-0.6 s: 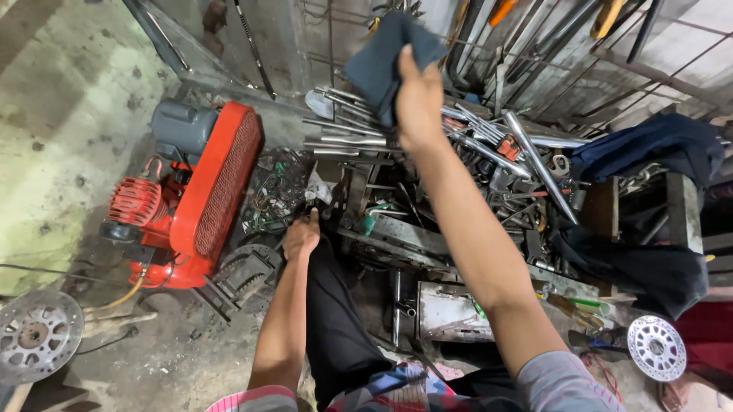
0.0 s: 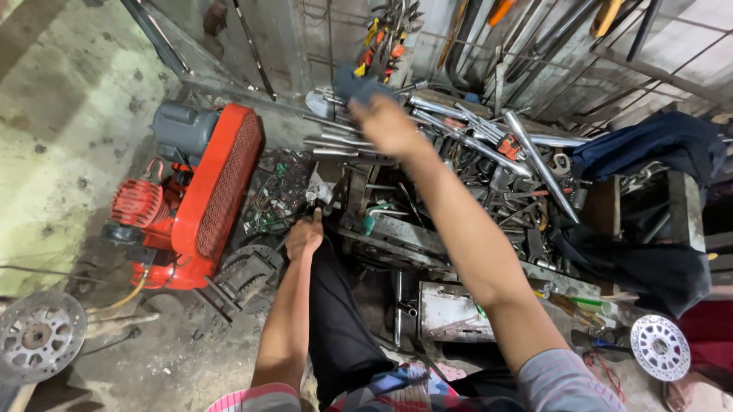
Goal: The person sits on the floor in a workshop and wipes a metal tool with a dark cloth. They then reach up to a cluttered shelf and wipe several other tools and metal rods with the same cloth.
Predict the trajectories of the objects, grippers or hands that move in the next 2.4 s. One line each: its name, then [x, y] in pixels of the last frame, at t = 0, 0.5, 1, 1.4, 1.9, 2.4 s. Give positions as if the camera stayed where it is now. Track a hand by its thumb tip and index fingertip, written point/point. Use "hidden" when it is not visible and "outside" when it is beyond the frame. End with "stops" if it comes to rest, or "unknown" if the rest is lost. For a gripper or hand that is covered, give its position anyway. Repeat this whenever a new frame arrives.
dark blue-grey cloth: [359, 89] [350, 78] [341, 74] [351, 57] [367, 80] [382, 60]
right hand: [352, 103]/[361, 103] [345, 91]/[351, 69] [328, 66]/[338, 65] [362, 31]/[356, 41] [360, 94]/[363, 67] [382, 74]/[386, 52]

